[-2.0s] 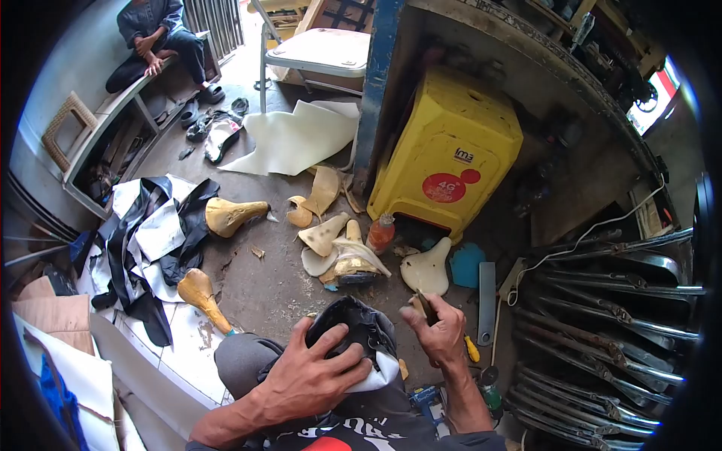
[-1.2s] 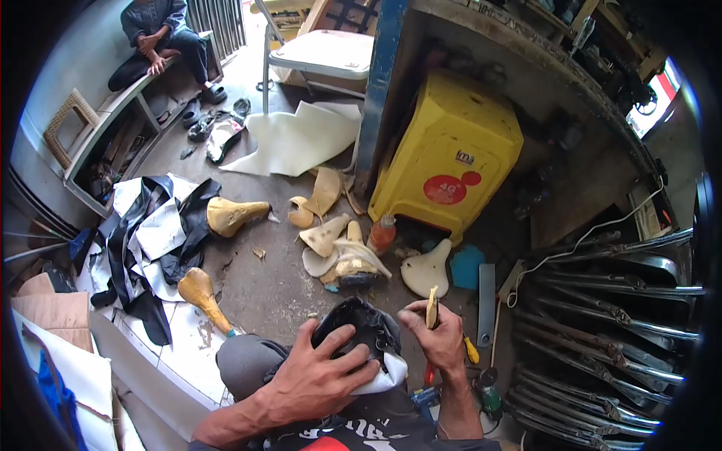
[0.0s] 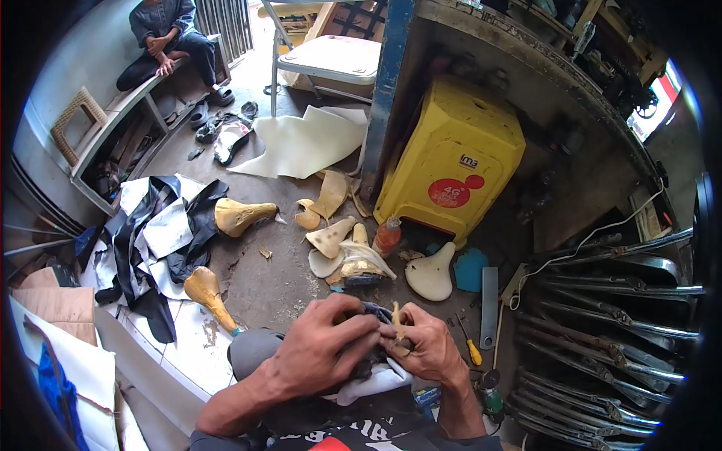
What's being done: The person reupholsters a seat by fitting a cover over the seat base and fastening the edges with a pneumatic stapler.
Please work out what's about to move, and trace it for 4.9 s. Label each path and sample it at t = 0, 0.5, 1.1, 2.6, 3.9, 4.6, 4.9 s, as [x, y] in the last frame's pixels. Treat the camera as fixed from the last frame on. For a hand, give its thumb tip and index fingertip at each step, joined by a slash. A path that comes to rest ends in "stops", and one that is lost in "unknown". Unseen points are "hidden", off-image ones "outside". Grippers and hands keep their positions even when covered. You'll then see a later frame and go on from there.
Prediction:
small blade with tan taped handle: [398, 324] [422, 325] [391, 310] hidden hidden hidden hidden
left hand: [368, 345]/[379, 324] [366, 321]/[365, 311] [367, 326]/[362, 319] [365, 327]/[358, 315] [371, 320]/[366, 310] [376, 318]/[372, 306] [375, 314]/[372, 304]
right hand: [382, 344]/[378, 329] [391, 325]/[392, 315] [379, 323]/[381, 311] [382, 326]/[380, 311] [381, 316]/[384, 300] [389, 315]/[393, 302] [387, 311]/[390, 301]

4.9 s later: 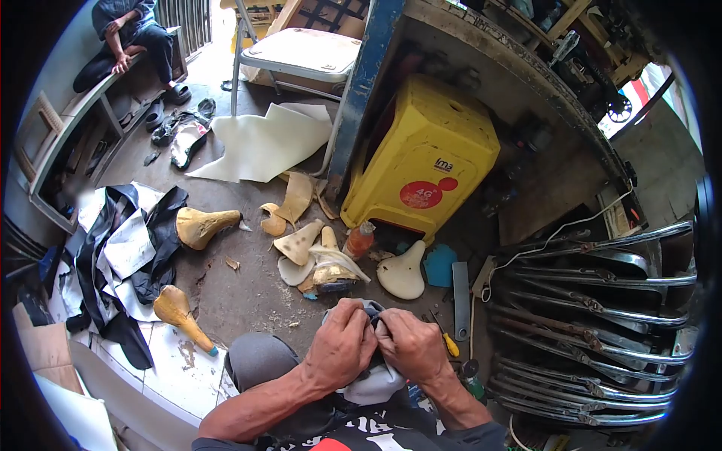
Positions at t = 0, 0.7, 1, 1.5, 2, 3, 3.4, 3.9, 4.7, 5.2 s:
bicycle seat with black cover: [375, 359] [378, 339] [388, 335] [379, 334] [377, 342] [378, 343] [376, 339] [383, 342] [369, 342] [373, 339]
red-handled scissors: hidden hidden [431, 349] [402, 368] [481, 288] [463, 266] [457, 314] [423, 354] stops
left hand: [369, 331]/[366, 323] [386, 304]/[375, 292] [385, 304]/[381, 294] [381, 301]/[373, 292] [382, 299]/[374, 290] [380, 303]/[376, 292] [375, 303]/[376, 289] [386, 309]/[389, 296] [372, 310]/[377, 304] [369, 313]/[376, 305]
right hand: [380, 326]/[382, 317] [383, 307]/[386, 290] [413, 296]/[403, 295] [396, 339]/[403, 335] [417, 306]/[412, 290] [399, 301]/[399, 291] [407, 292]/[414, 297] [406, 321]/[403, 294] [384, 314]/[381, 297] [385, 317]/[383, 302]

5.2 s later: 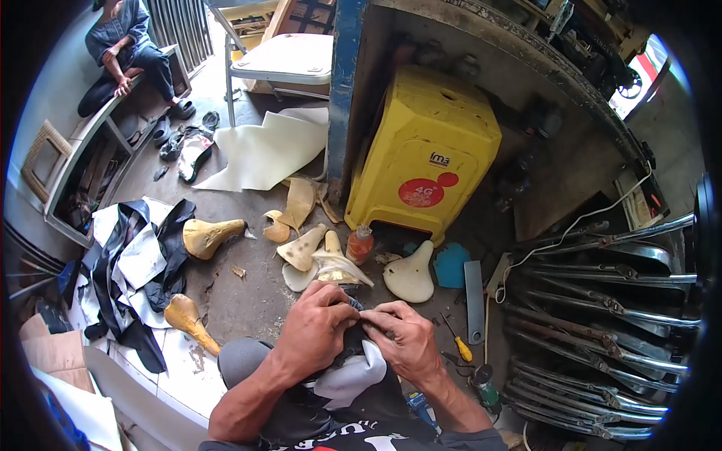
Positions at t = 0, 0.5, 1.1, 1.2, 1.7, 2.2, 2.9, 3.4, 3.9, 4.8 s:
bicycle seat with black cover: [353, 351] [357, 354] [386, 303] [372, 312] [330, 347] [322, 352] [325, 343] [308, 318] [295, 308] [321, 321]
blue pneumatic stapler: [420, 406] [420, 406] [420, 406] [420, 406] [420, 406] [420, 406] [420, 406] [431, 399] [404, 367] [409, 378]
left hand: [349, 324]/[356, 316] [357, 325]/[359, 314] [383, 330]/[370, 304] [366, 338]/[359, 315] [332, 370]/[319, 355] [313, 355]/[303, 345] [344, 375]/[337, 365] [336, 345]/[327, 337] [328, 343]/[320, 337] [355, 377]/[357, 354]
right hand: [367, 328]/[364, 313] [376, 346]/[387, 335] [371, 337]/[410, 291] [361, 357]/[389, 304] [334, 376]/[346, 315] [318, 391]/[324, 337] [409, 312]/[412, 295] [417, 413]/[436, 403] [396, 402]/[396, 383] [397, 395]/[401, 375]

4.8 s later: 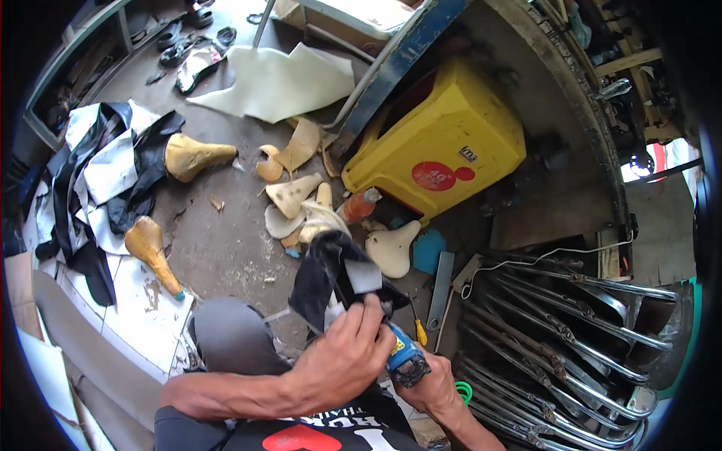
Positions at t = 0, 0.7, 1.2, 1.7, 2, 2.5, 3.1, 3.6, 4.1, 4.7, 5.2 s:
bicycle seat with black cover: [342, 284] [341, 268] [333, 268] [329, 266] [337, 263] [325, 223] [311, 239] [304, 225] [312, 218] [347, 279] [368, 307]
blue pneumatic stapler: [403, 354] [404, 340] [398, 341] [416, 352] [410, 337] hidden hidden hidden hidden hidden [415, 408]
left hand: [370, 349]/[378, 325] [353, 323]/[375, 302] [339, 318]/[360, 297] [331, 318]/[354, 293] [330, 300]/[337, 285] [293, 234]/[290, 218] [218, 199]/[256, 195] [236, 199]/[263, 203] [243, 202]/[271, 197] [352, 281]/[338, 261] [374, 350]/[354, 308]
right hand: [392, 370]/[400, 351] [401, 358]/[405, 334] [396, 361]/[401, 354] [410, 367]/[412, 360] [402, 353]/[410, 350] [395, 345]/[401, 342] [396, 195]/[377, 196] [302, 258]/[311, 213] [351, 208]/[361, 173] [409, 260]/[394, 234] [385, 310]/[374, 297]

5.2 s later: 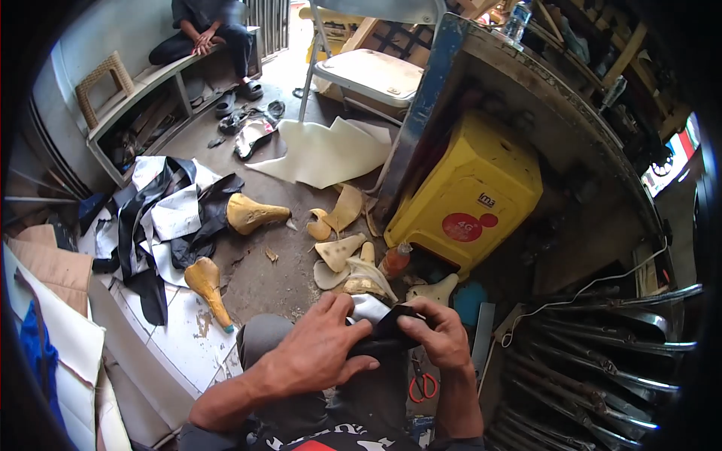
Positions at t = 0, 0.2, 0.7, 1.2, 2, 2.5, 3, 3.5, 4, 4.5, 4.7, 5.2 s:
bicycle seat with black cover: [378, 327] [375, 327] [374, 328] [372, 331] [375, 337] [360, 307] [362, 316] [356, 314] [355, 305] [360, 302] [361, 302] [373, 308]
blue pneumatic stapler: [421, 428] [421, 428] [421, 428] [421, 428] [421, 428] [419, 428] [443, 370] [419, 350] [412, 332] [464, 375] [425, 407] [413, 420]
left hand: [379, 363]/[366, 327] [379, 361]/[373, 332] [373, 344]/[367, 325] [363, 336]/[359, 325] [377, 341]/[370, 331] [373, 324]/[371, 312] [372, 329]/[371, 322] [376, 329]/[377, 320] [371, 331]/[381, 314] [363, 325]/[367, 300] [369, 331]/[391, 298] [405, 334]/[395, 328]
right hand: [392, 330]/[386, 322] [412, 317]/[407, 307] [377, 349]/[376, 329] [385, 334]/[390, 322] [414, 333]/[408, 319] [406, 437]/[436, 426] [432, 391]/[431, 388] [414, 375]/[418, 366] [409, 358]/[426, 363] [450, 391]/[452, 382] [421, 416]/[430, 411] [407, 428]/[420, 425]

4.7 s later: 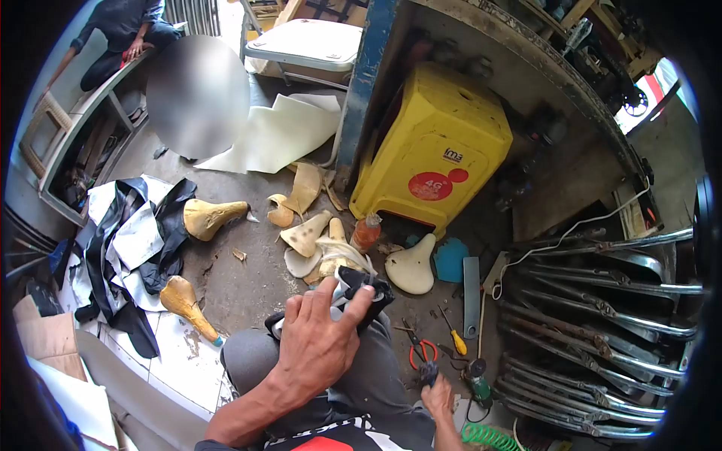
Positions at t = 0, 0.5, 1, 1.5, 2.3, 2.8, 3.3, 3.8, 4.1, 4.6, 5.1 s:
bicycle seat with black cover: [336, 300] [351, 303] [329, 317] [326, 314] [336, 315] [334, 318] [325, 328] [318, 319] [332, 323] [329, 320] [325, 328]
blue pneumatic stapler: [430, 374] [421, 388] [446, 348] [450, 335] [413, 273] [442, 342] [416, 329] [426, 313] [448, 327] [434, 342] [416, 321]
left hand: [353, 328]/[368, 290] [392, 323]/[380, 319] [379, 320]/[369, 315] [382, 332]/[372, 322] [382, 317]/[377, 314] [383, 317]/[378, 318] [375, 332]/[373, 320] [376, 329]/[363, 312] [380, 327]/[374, 313] [372, 325]/[370, 317] [369, 328]/[372, 312]
right hand: [428, 385]/[436, 378] [417, 397]/[429, 391] [429, 373]/[443, 345] [430, 360]/[443, 330] [390, 297]/[403, 291] [438, 365]/[443, 329] [423, 351]/[430, 328] [424, 341]/[427, 327] [444, 354]/[443, 337] [423, 368]/[426, 348] [417, 352]/[437, 352]

